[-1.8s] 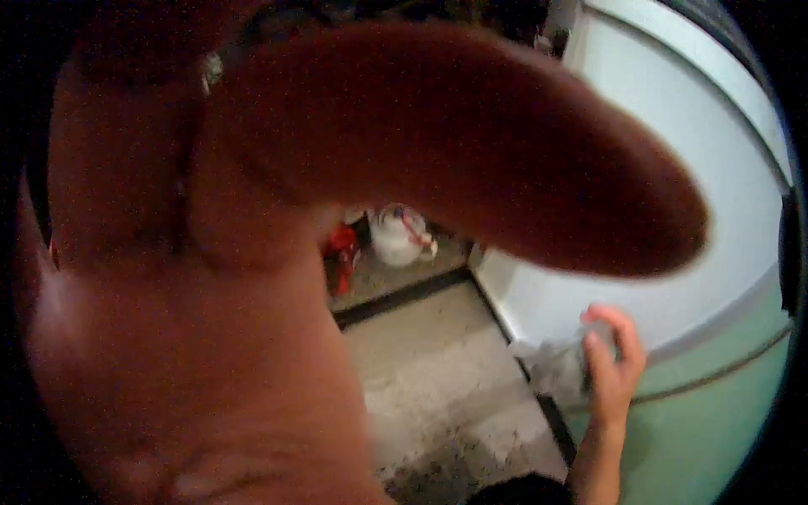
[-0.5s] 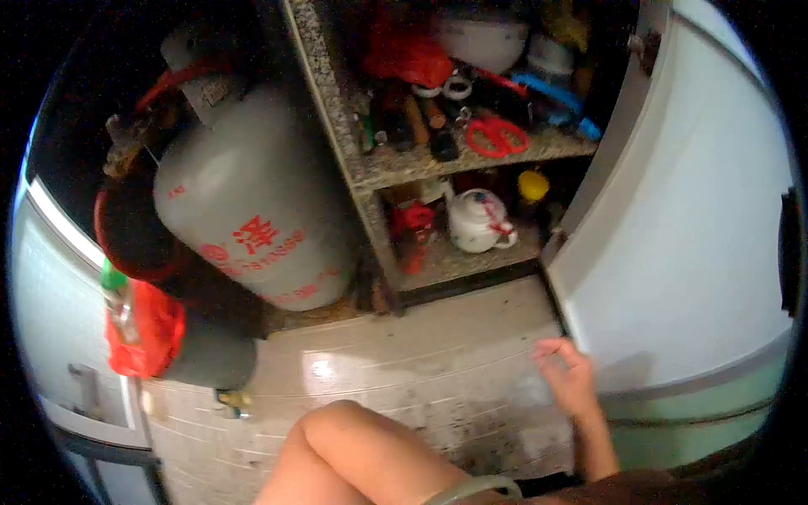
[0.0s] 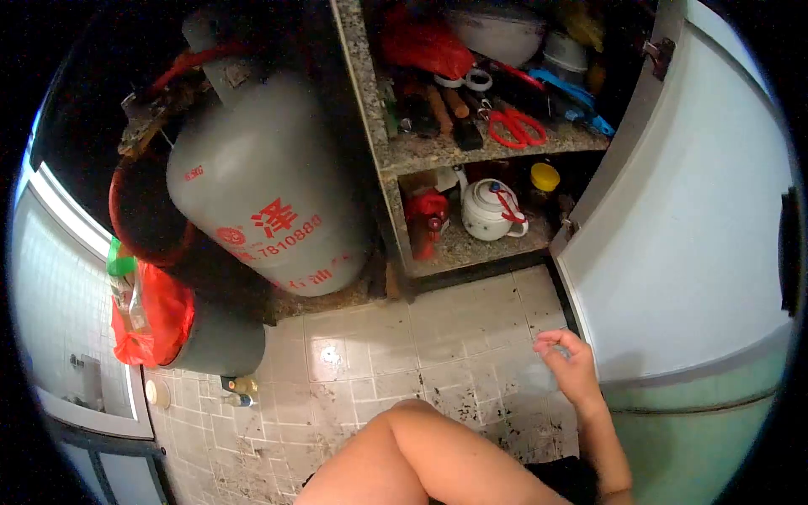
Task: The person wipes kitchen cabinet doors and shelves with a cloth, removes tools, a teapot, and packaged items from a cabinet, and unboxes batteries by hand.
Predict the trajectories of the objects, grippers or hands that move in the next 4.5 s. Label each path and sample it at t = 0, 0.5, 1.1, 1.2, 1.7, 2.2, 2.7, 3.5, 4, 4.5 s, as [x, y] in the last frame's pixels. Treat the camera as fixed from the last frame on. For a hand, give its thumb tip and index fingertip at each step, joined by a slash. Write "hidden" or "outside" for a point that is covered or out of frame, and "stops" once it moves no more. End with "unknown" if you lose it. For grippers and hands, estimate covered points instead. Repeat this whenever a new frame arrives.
grey cleaning cloth: [540, 374] [517, 389] [478, 477] [479, 436] [467, 246] [529, 242] [451, 300] [486, 282] [487, 292] [580, 345]
left hand: [584, 460]/[586, 460] [490, 328]/[489, 310] [377, 192]/[341, 148] [375, 189]/[339, 145] [382, 189]/[358, 162] [377, 193]/[359, 169] [357, 254]/[343, 212] [305, 339]/[312, 328] [319, 332]/[328, 325] [326, 340]/[331, 332]
right hand: [541, 350]/[540, 339] [516, 368]/[515, 359] [470, 482]/[453, 476] [453, 472]/[439, 467] [473, 245]/[474, 238] [527, 254]/[531, 237] [474, 296]/[470, 282] [499, 273]/[501, 267] [510, 279]/[509, 266] [576, 362]/[579, 351]

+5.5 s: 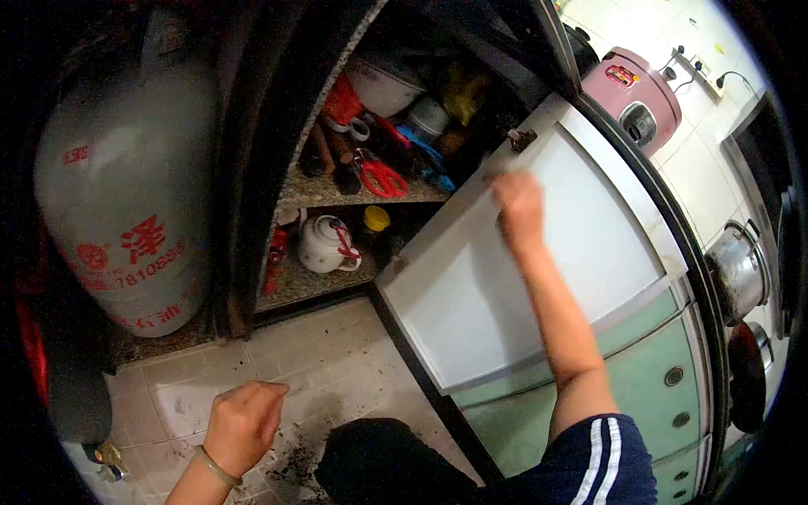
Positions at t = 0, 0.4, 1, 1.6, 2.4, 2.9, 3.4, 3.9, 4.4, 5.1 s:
grey cleaning cloth: [500, 177] [495, 190] [468, 175] [533, 85] [498, 62] [426, 243] [311, 439] [300, 434] [291, 465] [91, 424]
red plastic bag bundle: [341, 101] [341, 101] [341, 101] [341, 101] [341, 101] [341, 101] [342, 76] [412, 76] [417, 227] [200, 425]
left hand: [275, 405]/[281, 392] [284, 409]/[290, 396] [274, 415]/[280, 401] [284, 416]/[291, 401] [309, 416]/[314, 404] [300, 415]/[299, 389] [295, 384]/[305, 386] [288, 381]/[298, 379] [306, 418]/[310, 422] unknown
right hand: [507, 194]/[498, 183] [503, 200]/[497, 189] [469, 188]/[471, 180] [533, 81]/[537, 80] [500, 57]/[516, 32] [442, 219]/[419, 193] [345, 90]/[360, 73] [444, 95]/[436, 89] [415, 309]/[407, 291] [279, 393]/[248, 367]

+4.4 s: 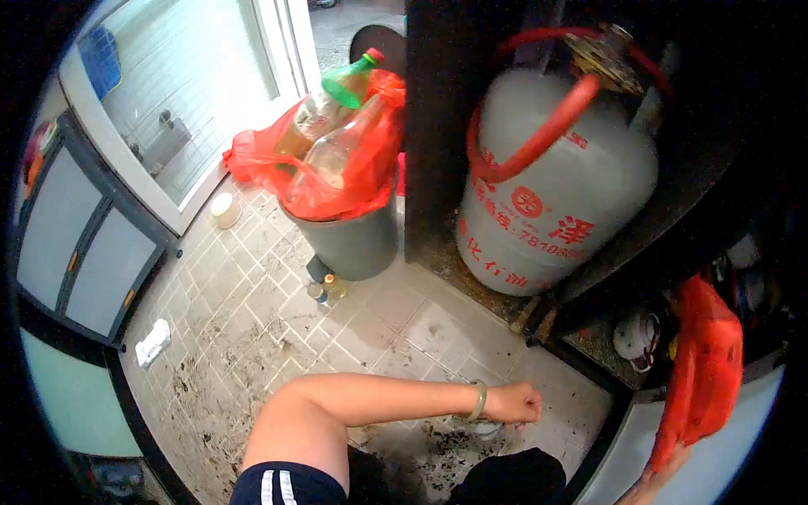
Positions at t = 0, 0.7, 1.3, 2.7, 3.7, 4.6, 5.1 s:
grey cleaning cloth: [486, 428] [378, 260] [367, 248] [430, 307] [499, 367] [507, 376] [496, 377]
red plastic bag bundle: [702, 366] [490, 349] [437, 356] [593, 10] [584, 11] stops
bunch of blue and black tools: hidden hidden hidden hidden [741, 310] [724, 331] [727, 337]
left hand: [540, 416]/[534, 421] [353, 209]/[369, 218] [353, 207]/[363, 210] [452, 266]/[457, 264] [528, 338]/[528, 340] [536, 352]/[536, 351] [526, 355]/[529, 353]
right hand: [655, 420]/[659, 406] [575, 383]/[567, 354] [517, 401]/[511, 386] [631, 54]/[645, 45] [721, 287]/[731, 289] [712, 321]/[727, 286] [710, 327]/[735, 285]

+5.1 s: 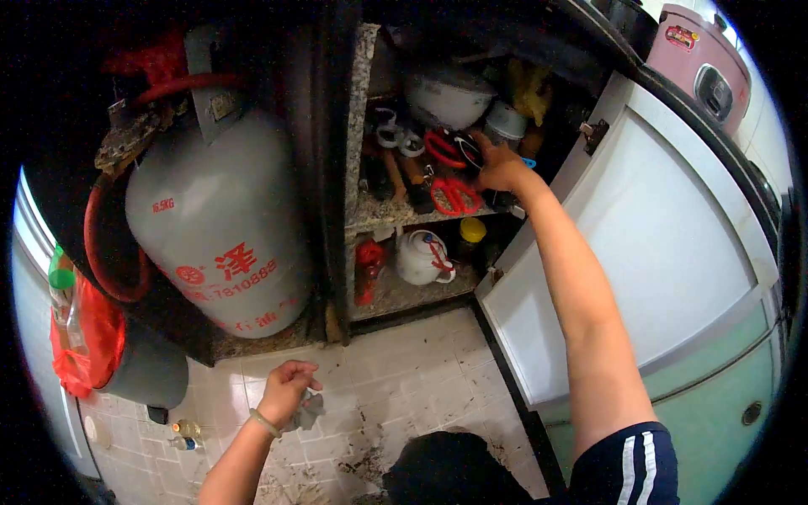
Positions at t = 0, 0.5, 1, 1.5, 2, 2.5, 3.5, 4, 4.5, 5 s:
grey cleaning cloth: [304, 412] [305, 411] [291, 401] [187, 406] [157, 423] [189, 403] [257, 403] [255, 405] [270, 400] [269, 404]
bunch of blue and black tools: [497, 179] [512, 183] [536, 253] [325, 412] [217, 373] [232, 389] stops
red-handled scissors bunch: [452, 184] [452, 184] [452, 184] [452, 184] [452, 184] [452, 184] [474, 190] [494, 190] [490, 193] [501, 192]
left hand: [308, 374]/[314, 369] [306, 377]/[313, 372] [290, 365]/[293, 365] [165, 357]/[170, 355] [128, 371]/[132, 367] [168, 357]/[173, 354] [244, 361]/[250, 360] [244, 363]/[250, 361] [263, 360]/[268, 359] [263, 364]/[270, 359]
right hand: [479, 186]/[476, 129] [499, 187]/[504, 152] [555, 306]/[544, 240] [363, 429]/[328, 402] [248, 385]/[216, 360] [350, 383]/[335, 367] [465, 190]/[465, 173] [476, 177]/[483, 162] [503, 217]/[479, 179] [520, 205]/[498, 170]

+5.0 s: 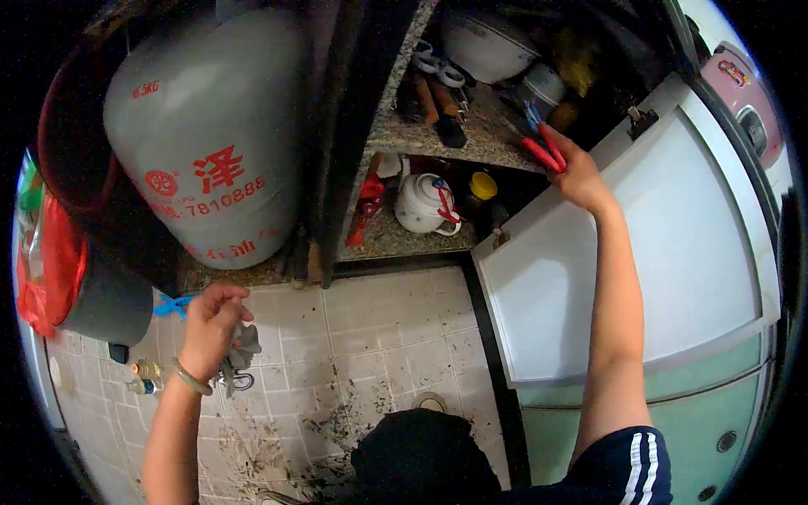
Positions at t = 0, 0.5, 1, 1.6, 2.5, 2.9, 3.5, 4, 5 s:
grey cleaning cloth: [239, 352] [231, 349] [225, 345] [178, 349] [237, 406] [217, 370] [217, 350] [250, 347] [176, 339]
red-handled scissors bunch: [543, 149] [529, 148] [574, 147] [429, 324] [204, 307] [189, 300] [194, 295] stops
white teapot with red cord: [424, 203] [424, 203] [424, 203] [424, 203] [424, 203] [424, 203] [424, 203] [430, 210] [234, 327]
left hand: [236, 301]/[244, 296] [228, 297]/[236, 296] [223, 292]/[229, 291] [170, 289]/[176, 290] [226, 370]/[228, 370] [192, 342]/[194, 340] [205, 319]/[206, 311] [241, 310]/[243, 298] [153, 292]/[156, 281]
right hand: [554, 169]/[540, 127] [538, 162]/[534, 127] [572, 150]/[579, 134] [441, 344]/[443, 314] [220, 326]/[201, 289] [219, 322]/[204, 306] [426, 269]/[423, 269] [447, 227]/[443, 248] [253, 342]/[262, 349]

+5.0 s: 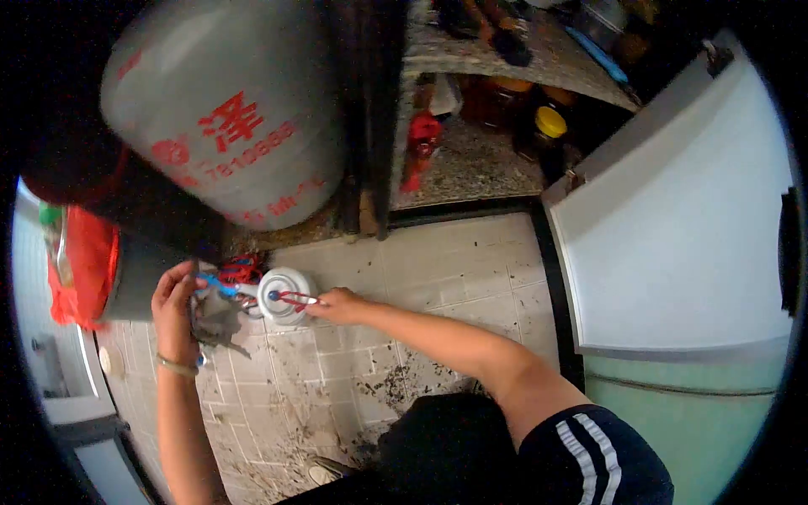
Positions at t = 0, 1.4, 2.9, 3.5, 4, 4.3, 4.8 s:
grey cleaning cloth: [217, 322] [260, 306] hidden hidden hidden hidden hidden
bubble-wrapped package with yellow tape: hidden [507, 113] [377, 352] [353, 357] [347, 353] stops
small cardboard box: hidden [474, 149] [468, 260] [443, 289] stops
red and black battery: hidden hidden hidden [525, 331] [506, 314] [495, 302] [494, 284]
left hand: [187, 277]/[190, 266] [238, 262]/[243, 253] [370, 336]/[388, 340] [339, 340]/[356, 342] stops
right hand: [306, 311]/[317, 317] [525, 132]/[510, 128] [480, 268]/[490, 255] [495, 279]/[503, 269] [506, 322]/[509, 303] [489, 316]/[495, 292] [493, 287]/[497, 269]

